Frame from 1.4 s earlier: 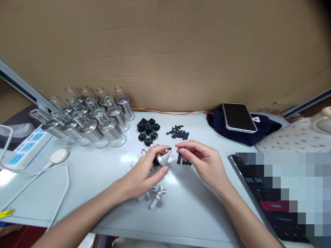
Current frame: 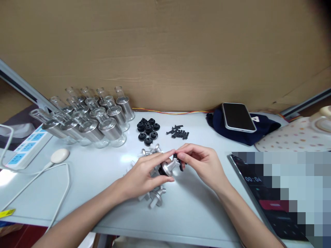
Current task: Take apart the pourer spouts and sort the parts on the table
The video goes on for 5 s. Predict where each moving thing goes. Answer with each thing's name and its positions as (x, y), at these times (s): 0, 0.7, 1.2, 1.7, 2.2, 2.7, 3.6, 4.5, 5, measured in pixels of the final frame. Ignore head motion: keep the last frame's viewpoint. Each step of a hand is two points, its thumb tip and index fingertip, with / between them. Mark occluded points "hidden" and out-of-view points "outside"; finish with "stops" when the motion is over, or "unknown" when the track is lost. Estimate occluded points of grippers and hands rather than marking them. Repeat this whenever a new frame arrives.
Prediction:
silver pourer spout with black stopper: (168, 167) (167, 169) (162, 160) (163, 159) (166, 155) (168, 155) (177, 148) (238, 161) (219, 171)
black spout lever: (180, 164) (180, 165) (168, 149) (166, 150) (168, 144) (168, 144) (179, 138) (238, 141) (225, 151)
glass bottle with steel sleeve: (111, 130) (111, 130) (111, 130) (111, 130) (111, 130) (111, 130) (112, 133) (213, 213) (202, 198)
left hand: (173, 180)/(178, 149) (175, 181)/(178, 150) (170, 169)/(166, 144) (171, 171)/(165, 147) (169, 169)/(163, 135) (160, 156)/(170, 151) (107, 118)/(97, 106) (226, 204)/(225, 161) (211, 196)/(206, 152)
right hand: (177, 154)/(177, 158) (176, 155)/(181, 159) (170, 168)/(167, 147) (170, 172)/(166, 154) (172, 158)/(171, 142) (171, 161)/(167, 150) (180, 155)/(174, 150) (248, 171)/(232, 163) (223, 184)/(217, 179)

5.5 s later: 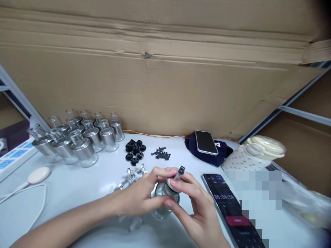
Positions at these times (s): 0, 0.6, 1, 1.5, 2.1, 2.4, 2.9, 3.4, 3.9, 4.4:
silver pourer spout with black stopper: (174, 183) (174, 190) (175, 193) (175, 194) (116, 137) (95, 138) (92, 134) (93, 132) stops
black spout lever: (181, 171) (178, 181) (179, 184) (181, 186) (118, 128) (95, 129) (89, 128) hidden hidden hidden
glass bottle with steel sleeve: (163, 200) (163, 201) (163, 202) (164, 203) (112, 156) (93, 161) (97, 152) (103, 148) stops
left hand: (169, 199)/(177, 174) (171, 208)/(174, 184) (170, 208)/(175, 189) (171, 204)/(176, 190) (118, 153)/(123, 123) (99, 148)/(100, 136) (97, 141)/(97, 134) (105, 142)/(112, 133) (140, 185)/(142, 185) (145, 188)/(147, 188)
right hand: (169, 200)/(170, 184) (171, 202)/(168, 191) (172, 200)/(167, 198) (170, 204)/(172, 198) (193, 213)/(205, 192) (191, 215)/(200, 196) (159, 186)/(151, 186) (155, 175)/(151, 178) (156, 183)/(152, 186) (154, 185)/(150, 190)

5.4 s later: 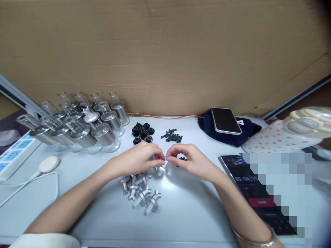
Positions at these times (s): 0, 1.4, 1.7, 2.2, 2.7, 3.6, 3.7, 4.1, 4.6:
silver pourer spout: (162, 167) (165, 162) (165, 162) (165, 161) (164, 161) (168, 162) (169, 163) stops
small black spout cap: hidden (185, 160) (187, 151) (171, 148) (170, 151) (173, 148) (174, 149) stops
left hand: (165, 163)/(162, 165) (169, 151)/(164, 158) (169, 152)/(164, 158) (167, 151)/(164, 157) (167, 151)/(163, 157) (169, 152)/(166, 159) (169, 153)/(167, 160) (171, 156)/(169, 162) (169, 152)/(165, 162)
right hand: (168, 159)/(167, 163) (189, 162)/(184, 162) (187, 153)/(187, 154) (172, 150)/(164, 147) (171, 153)/(162, 148) (173, 146)/(161, 165) (173, 146)/(162, 166) (172, 148)/(166, 170) (174, 142)/(164, 166)

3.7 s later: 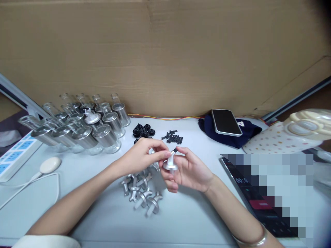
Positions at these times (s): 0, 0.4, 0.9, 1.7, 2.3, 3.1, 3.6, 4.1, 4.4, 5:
silver pourer spout: (171, 164) (173, 166) (171, 165) (169, 152) (174, 140) (173, 145) (171, 148) (170, 144) (170, 140) (171, 144)
black ribbed rubber stopper: hidden hidden hidden (143, 132) (156, 134) (164, 143) (164, 147) (166, 146) (169, 146) (170, 149)
left hand: (171, 154)/(169, 161) (173, 157)/(171, 163) (171, 153)/(167, 163) (143, 135)/(147, 128) (157, 136)/(152, 132) (165, 148)/(165, 141) (165, 150)/(167, 148) (167, 149)/(168, 143) (166, 146)/(166, 139) (170, 150)/(163, 146)
right hand: (174, 147)/(164, 167) (173, 149)/(168, 171) (175, 143)/(165, 167) (172, 145)/(176, 146) (178, 139)/(180, 138) (174, 147)/(174, 145) (172, 150)/(172, 149) (171, 145)/(165, 144) (174, 143)/(167, 142) (173, 149)/(165, 146)

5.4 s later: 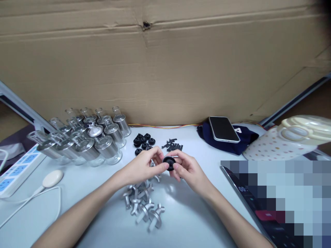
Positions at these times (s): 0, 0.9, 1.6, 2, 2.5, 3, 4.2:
left hand: (167, 165)/(162, 163) (165, 174)/(161, 178) (167, 175)/(159, 176) (166, 175)/(158, 176) (164, 175)/(158, 176) (166, 167)/(158, 171) (165, 166)/(173, 156)
right hand: (171, 163)/(166, 162) (167, 173)/(168, 167) (168, 174)/(169, 168) (170, 174)/(169, 168) (170, 175)/(169, 169) (170, 168)/(166, 159) (167, 165)/(174, 161)

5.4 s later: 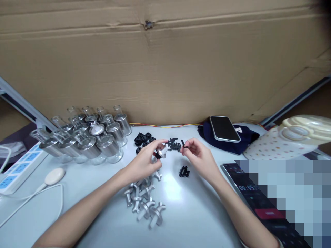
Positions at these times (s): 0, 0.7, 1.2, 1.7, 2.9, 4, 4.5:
silver pourer spout: (162, 152) (162, 151) (165, 157) (165, 159) (166, 160) (165, 156) (166, 156)
black ribbed rubber stopper: (158, 155) (157, 154) (159, 159) (159, 161) (160, 163) (160, 159) (160, 160)
black spout lever: (183, 144) (170, 156) (174, 158) (174, 158) (174, 159) (171, 149) (171, 148)
left hand: (157, 162)/(168, 142) (166, 156)/(168, 144) (169, 165)/(172, 145) (169, 167)/(173, 148) (170, 172)/(174, 150) (174, 167)/(169, 146) (174, 169)/(170, 147)
right hand: (184, 149)/(186, 149) (173, 154)/(171, 152) (175, 153)/(175, 153) (175, 154)/(174, 153) (172, 154)/(173, 156) (171, 158)/(169, 148) (173, 156)/(169, 149)

